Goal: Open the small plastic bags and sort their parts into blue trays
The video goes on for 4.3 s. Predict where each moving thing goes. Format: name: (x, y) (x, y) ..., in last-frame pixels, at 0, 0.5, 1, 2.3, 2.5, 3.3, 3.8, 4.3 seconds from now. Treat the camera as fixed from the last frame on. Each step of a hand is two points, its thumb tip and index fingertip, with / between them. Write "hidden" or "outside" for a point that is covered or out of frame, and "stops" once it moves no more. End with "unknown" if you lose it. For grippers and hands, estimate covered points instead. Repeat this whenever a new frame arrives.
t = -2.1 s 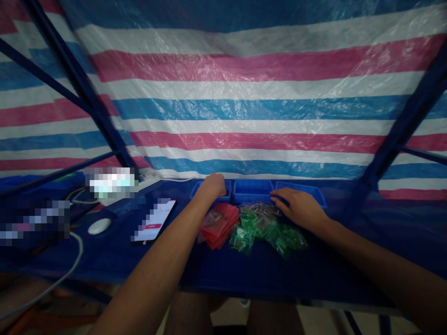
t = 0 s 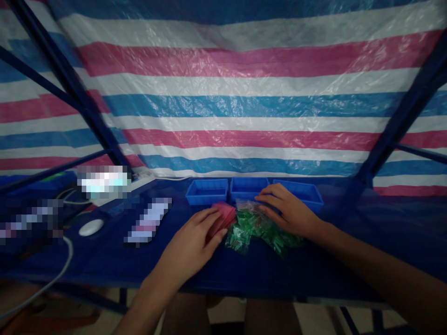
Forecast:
pink plastic bag of parts: (223, 214) (222, 214) (222, 211) (230, 195) (235, 197) (242, 191) (248, 191) (247, 196)
left hand: (224, 231)/(226, 213) (213, 230)/(225, 214) (215, 215)/(231, 203) (220, 205)/(237, 192) (227, 204)/(245, 193) (237, 194)/(247, 188) (240, 195)/(249, 188) (247, 199)/(250, 187)
right hand: (264, 209)/(254, 200) (263, 211)/(253, 200) (262, 208)/(252, 197) (268, 202)/(259, 192) (266, 204)/(257, 193) (268, 203)/(258, 189) (269, 201)/(258, 189) (266, 202)/(261, 198)

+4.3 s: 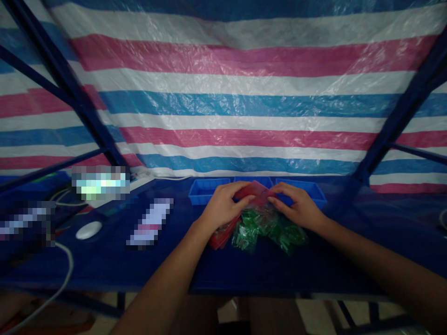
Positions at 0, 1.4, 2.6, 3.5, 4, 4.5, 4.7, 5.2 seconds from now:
pink plastic bag of parts: (253, 195) (249, 188) (254, 188) (251, 190) (249, 194) (231, 182) (217, 175) (203, 177)
left hand: (253, 197)/(256, 185) (255, 198)/(256, 184) (247, 189)/(251, 182) (255, 200)/(256, 192) (251, 194)/(252, 185) (229, 180)/(226, 175) (214, 173)/(212, 168) (200, 176)/(189, 165)
right hand: (272, 201)/(267, 196) (263, 194)/(249, 194) (266, 191)/(270, 177) (267, 193)/(259, 186) (264, 194)/(266, 192) (270, 192)/(268, 187) (269, 195)/(267, 189) (273, 192)/(269, 187)

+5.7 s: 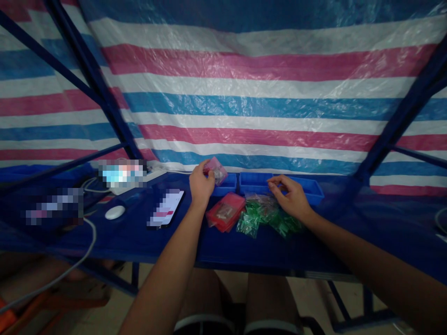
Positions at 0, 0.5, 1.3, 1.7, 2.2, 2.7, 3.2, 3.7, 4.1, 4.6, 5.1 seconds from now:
pink plastic bag of parts: (216, 170) (220, 183) (216, 182) stops
small clear plastic bag: hidden hidden hidden (254, 197) (258, 192) (261, 195) (265, 193) (265, 193) (260, 188) (258, 185) (261, 191)
left hand: (211, 171)/(210, 160) (215, 179)/(213, 175) (222, 172)/(222, 174) (253, 192)/(255, 186) (257, 191)/(261, 181) (257, 196)/(262, 182) (259, 198)/(266, 184) (260, 198)/(266, 183) (259, 187)/(260, 180) (257, 186)/(261, 184) (257, 192)/(261, 173)
right hand: (272, 184)/(269, 183) (271, 186)/(268, 184) (261, 199)/(258, 195) (261, 199)/(255, 196) (262, 191)/(261, 185) (260, 196)/(261, 186) (266, 197)/(267, 188) (265, 194)/(266, 188) (265, 188)/(265, 188) (262, 193)/(260, 191) (263, 191)/(259, 188)

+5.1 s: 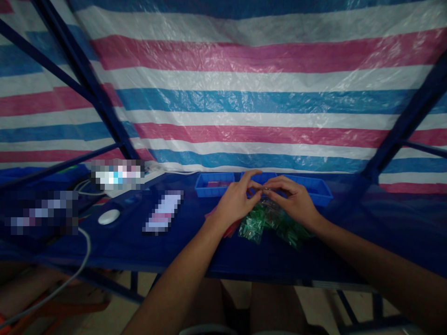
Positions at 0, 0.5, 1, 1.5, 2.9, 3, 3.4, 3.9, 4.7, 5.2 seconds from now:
small clear plastic bag: (265, 193) (262, 190) (259, 185) (254, 189) (261, 193) (262, 194) (266, 196) stops
left hand: (261, 194)/(264, 174) (260, 187)/(265, 184) (257, 186)/(259, 176) (247, 186)/(251, 183) (261, 191)/(263, 185) (262, 192)/(263, 186) (266, 196)/(267, 188) (264, 192)/(265, 187) (263, 194)/(264, 182) (261, 199)/(268, 185)

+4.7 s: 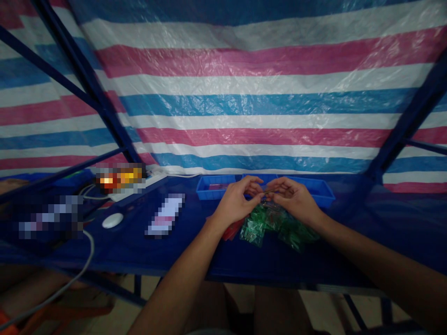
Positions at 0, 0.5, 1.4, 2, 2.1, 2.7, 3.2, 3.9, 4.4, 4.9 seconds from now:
small clear plastic bag: hidden hidden hidden (263, 204) (262, 202) (264, 200) (266, 190) (269, 196) stops
left hand: (264, 196)/(265, 184) (262, 201)/(269, 187) (246, 185)/(252, 174) (250, 188)/(256, 177) (250, 189)/(256, 178) (253, 189)/(258, 179) (263, 191)/(264, 181) (266, 198)/(270, 184) (265, 194)/(266, 180) (268, 195)/(270, 191)
right hand: (269, 196)/(270, 187) (267, 197)/(268, 190) (261, 212)/(253, 205) (267, 205)/(261, 204) (265, 208)/(260, 203) (268, 198)/(266, 197) (270, 191)/(271, 184) (269, 195)/(270, 190) (272, 189)/(273, 186) (273, 185)/(272, 186)

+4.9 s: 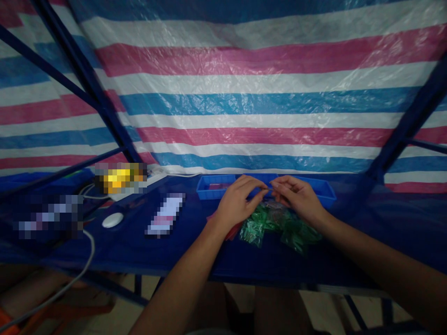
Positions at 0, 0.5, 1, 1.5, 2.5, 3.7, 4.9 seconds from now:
small clear plastic bag: (270, 194) (266, 190) (265, 193) (265, 195) (267, 195) (267, 196) (270, 179)
left hand: (268, 195)/(270, 191) (271, 199)/(271, 182) (261, 192)/(264, 190) (262, 194)/(263, 193) (264, 195)/(265, 193) (265, 194)/(266, 194) (258, 188)/(266, 177)
right hand: (274, 185)/(272, 186) (272, 189)/(272, 183) (271, 190)/(267, 189) (269, 192)/(267, 192) (269, 191)/(268, 194) (271, 192)/(270, 195) (276, 179)/(276, 178)

